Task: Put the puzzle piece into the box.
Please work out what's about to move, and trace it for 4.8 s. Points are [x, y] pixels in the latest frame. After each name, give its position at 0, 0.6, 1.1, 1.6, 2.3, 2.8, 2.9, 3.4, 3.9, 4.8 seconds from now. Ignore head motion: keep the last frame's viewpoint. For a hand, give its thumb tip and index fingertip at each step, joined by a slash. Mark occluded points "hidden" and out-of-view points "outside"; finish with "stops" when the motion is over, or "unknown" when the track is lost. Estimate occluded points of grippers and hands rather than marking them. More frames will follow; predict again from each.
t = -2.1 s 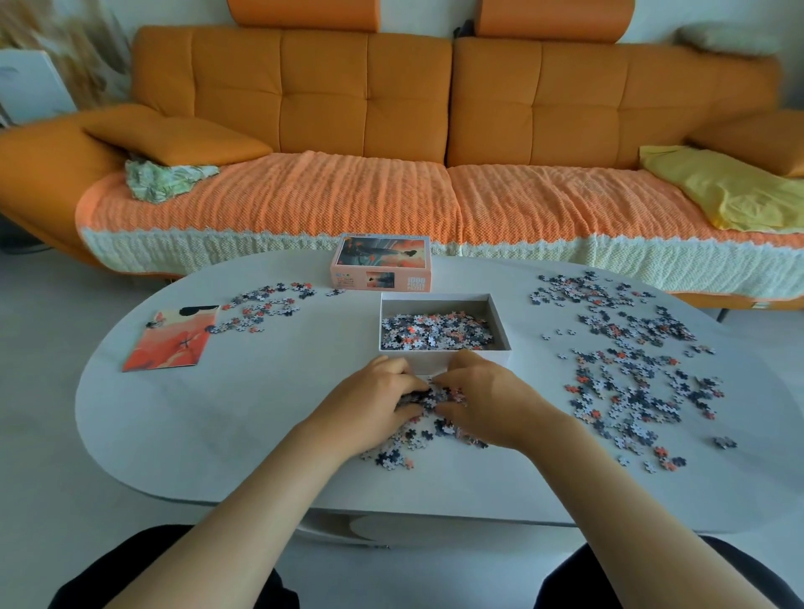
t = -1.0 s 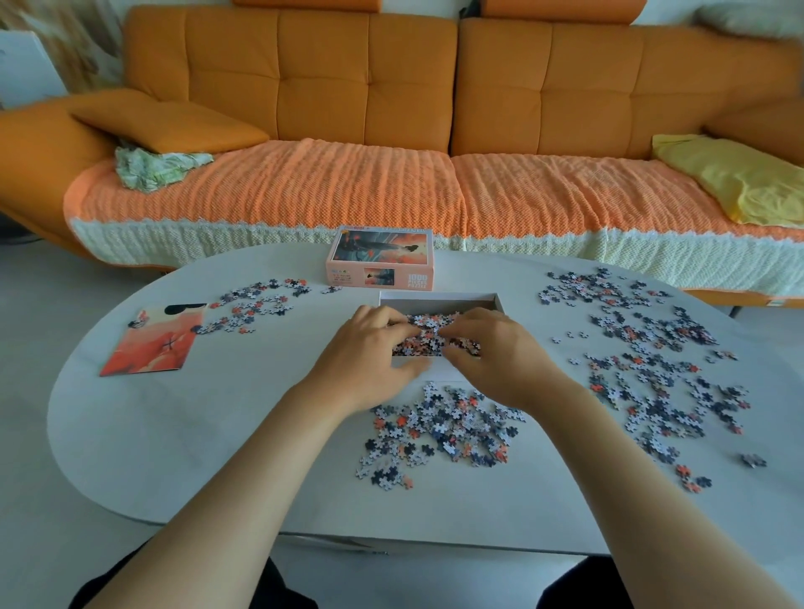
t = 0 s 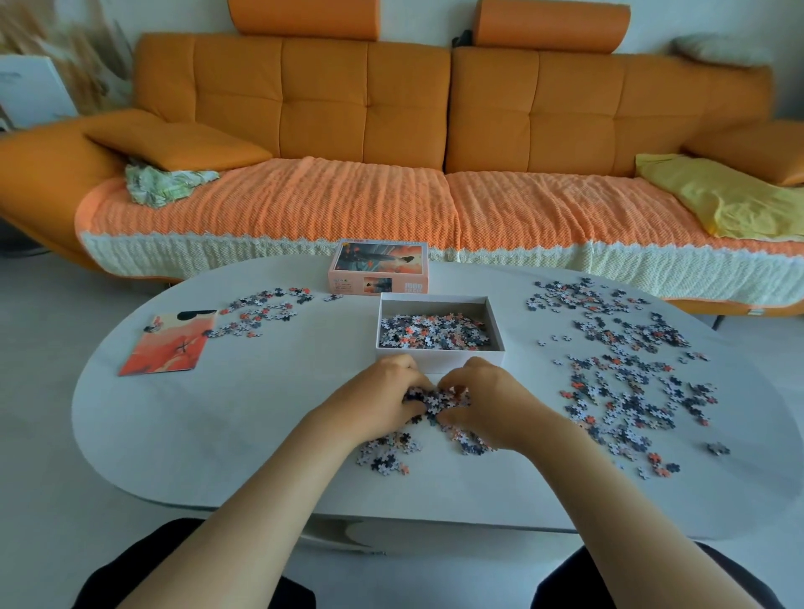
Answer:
bunch of jigsaw puzzle pieces: [433, 404] [432, 400] [433, 419] [416, 405] [414, 402] [424, 420] [428, 426] [434, 429] [428, 417] [421, 408]
left hand: [427, 404]/[437, 385] [421, 388]/[433, 384] [422, 323]/[424, 322] [414, 421]/[412, 367] [411, 406]/[418, 389] [401, 398]/[404, 401] [401, 396]/[402, 397] [418, 400]/[423, 386] [414, 395]/[424, 395] [427, 400]/[428, 377]
right hand: [439, 414]/[437, 387] [449, 387]/[437, 385] [445, 334]/[435, 318] [423, 419]/[419, 375] [416, 412]/[416, 400] [427, 383]/[423, 376] [433, 346]/[430, 340] [437, 356]/[424, 349] [445, 426]/[436, 394] [425, 404]/[424, 390]

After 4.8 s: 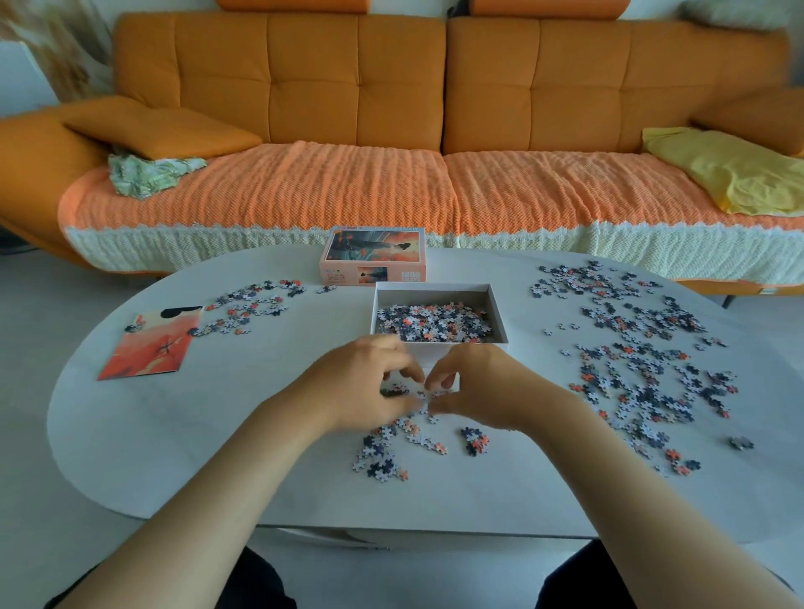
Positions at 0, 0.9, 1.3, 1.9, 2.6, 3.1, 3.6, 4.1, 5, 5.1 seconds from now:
bunch of jigsaw puzzle pieces: [420, 408] [414, 404] [411, 400] [431, 319] [442, 410] [431, 419] [416, 414] [429, 413] stops
left hand: [426, 400]/[427, 374] [419, 423]/[428, 392] [409, 399]/[411, 389] [428, 321]/[429, 300] [454, 408]/[455, 393] [430, 445]/[430, 378] [402, 429]/[405, 368] [426, 418]/[422, 368] [386, 425]/[393, 389] [404, 423]/[398, 393]
right hand: [424, 404]/[423, 388] [415, 429]/[419, 403] [431, 398]/[424, 397] [440, 324]/[432, 309] [496, 368]/[460, 366] [529, 398]/[498, 380] [453, 396]/[425, 389] [460, 418]/[437, 389] [435, 437]/[431, 373] [432, 433]/[429, 374]

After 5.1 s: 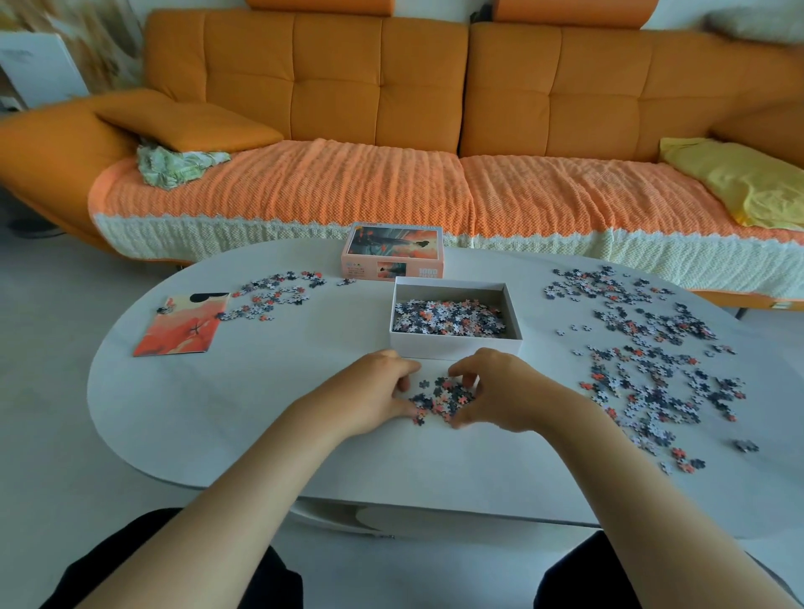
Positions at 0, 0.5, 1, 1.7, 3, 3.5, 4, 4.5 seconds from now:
bunch of jigsaw puzzle pieces: [440, 398] [435, 393] [442, 396] [438, 395] [446, 313] stops
left hand: [421, 410]/[414, 382] [438, 406]/[441, 379] [438, 406]/[439, 386] [440, 414]/[443, 366] [436, 319]/[439, 305] [416, 372]/[428, 364] [414, 386]/[416, 384] [426, 410]/[431, 406]
right hand: [447, 420]/[445, 365] [434, 409]/[439, 385] [464, 357]/[463, 350] [454, 414]/[450, 379] [459, 318]/[448, 310] [448, 409]/[442, 389] [451, 398]/[448, 396] [460, 340]/[454, 339]

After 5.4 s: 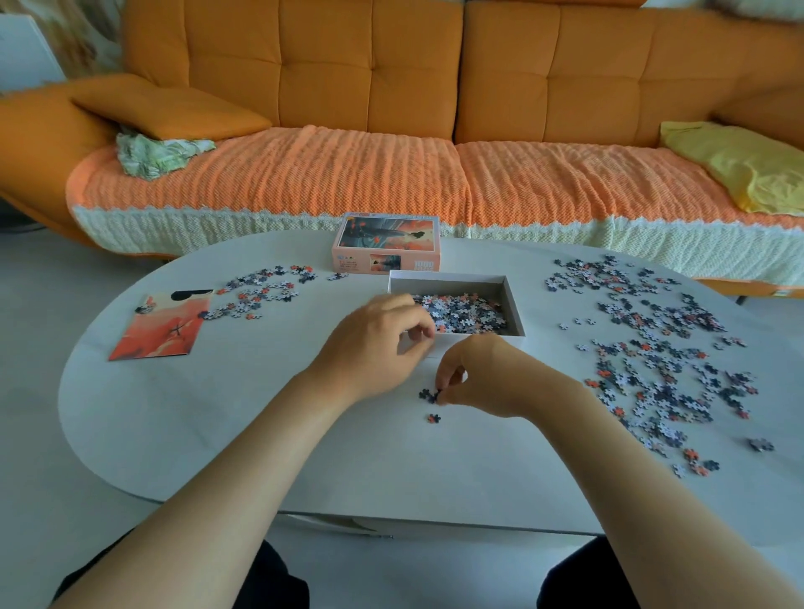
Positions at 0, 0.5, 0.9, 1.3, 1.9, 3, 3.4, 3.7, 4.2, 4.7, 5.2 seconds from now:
bunch of jigsaw puzzle pieces: [258, 290] [258, 290] [258, 290] [258, 290] [258, 290] [258, 290] [278, 284] [272, 287] [243, 313] [263, 314] [276, 317]
left hand: [427, 338]/[427, 338] [422, 396]/[427, 394] [426, 407]/[443, 398] [438, 418]/[438, 418] [426, 312]/[426, 313] [231, 305]/[230, 282] [168, 321]/[145, 294] [167, 320]/[165, 292] [187, 321]/[205, 289] [245, 320]/[229, 286] [278, 327]/[242, 278]
right hand: [436, 396]/[437, 395] [455, 343]/[447, 340] [447, 395]/[447, 393] [479, 314]/[467, 304] [412, 418]/[404, 403] [266, 294]/[256, 290] [181, 308]/[190, 271] [206, 309]/[219, 307] [230, 296]/[221, 284] [251, 306]/[239, 296] [273, 293]/[281, 296]

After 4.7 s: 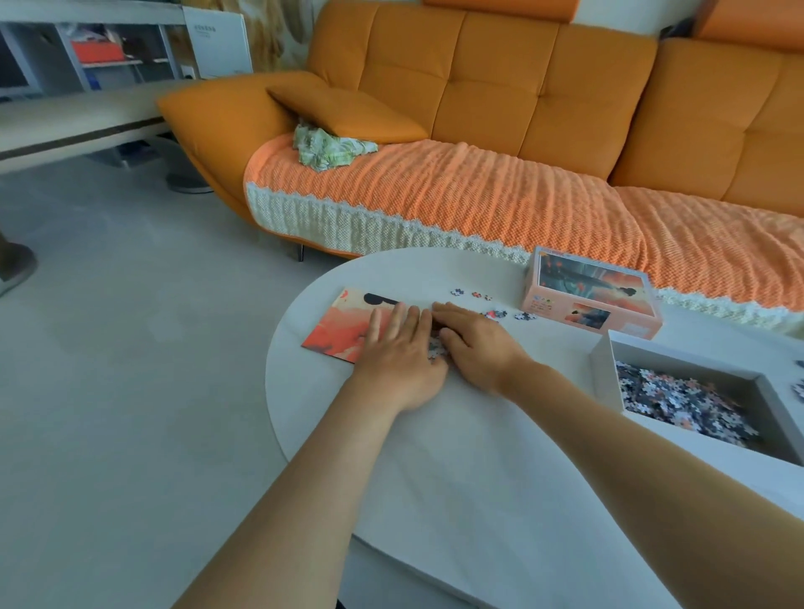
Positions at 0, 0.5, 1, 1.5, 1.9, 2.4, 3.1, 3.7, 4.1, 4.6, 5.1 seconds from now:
bunch of jigsaw puzzle pieces: [438, 337] [452, 343] [448, 354] [479, 417] [612, 513] [738, 557] [699, 532] [709, 529] [701, 514] [697, 525] [697, 525]
left hand: [440, 345]/[424, 302] [481, 364]/[442, 298] [483, 377]/[437, 294] [504, 429]/[491, 355] [668, 554]/[632, 448] outside/[751, 458] [731, 568]/[694, 458] [704, 528]/[713, 515] [706, 526]/[711, 508] [713, 406]/[723, 397] [667, 389]/[667, 365]
right hand: [444, 330]/[428, 315] [471, 321]/[467, 324] [443, 315]/[433, 297] [495, 411]/[483, 369] [641, 518]/[608, 461] [765, 539]/[717, 493] [755, 574]/[725, 475] [726, 555]/[714, 505] [740, 528]/[726, 510] [770, 403]/[772, 393] [707, 427]/[671, 413]

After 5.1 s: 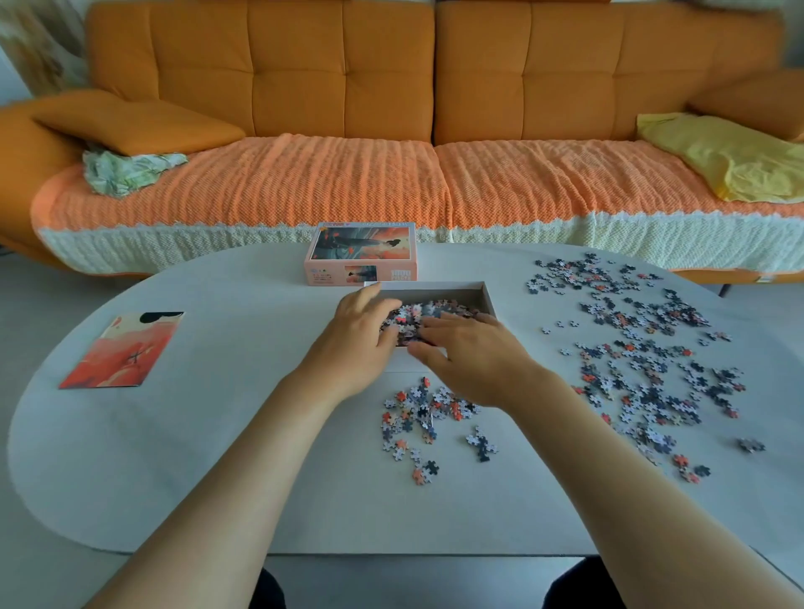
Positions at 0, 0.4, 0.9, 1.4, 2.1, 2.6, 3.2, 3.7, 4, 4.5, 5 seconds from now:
bunch of jigsaw puzzle pieces: [428, 421] [428, 421] [428, 421] [449, 418] [429, 422] [424, 421] [429, 415] [428, 333] [429, 321] stops
left hand: [391, 320]/[399, 299] [426, 353]/[416, 309] [418, 348]/[422, 309] [453, 454]/[447, 376] [449, 459]/[427, 368] [425, 453]/[407, 365] [425, 422]/[432, 403] [421, 347]/[427, 341] [414, 314]/[418, 292] [408, 340]/[415, 299] [386, 451]/[396, 402]
right hand: [411, 342]/[411, 337] [425, 338]/[440, 326] [439, 330]/[433, 312] [477, 404]/[443, 392] [462, 419]/[450, 380] [441, 451]/[445, 381] [432, 423]/[430, 393] [444, 340]/[436, 337] [446, 323]/[441, 310] [447, 338]/[444, 340] [421, 417]/[403, 387]

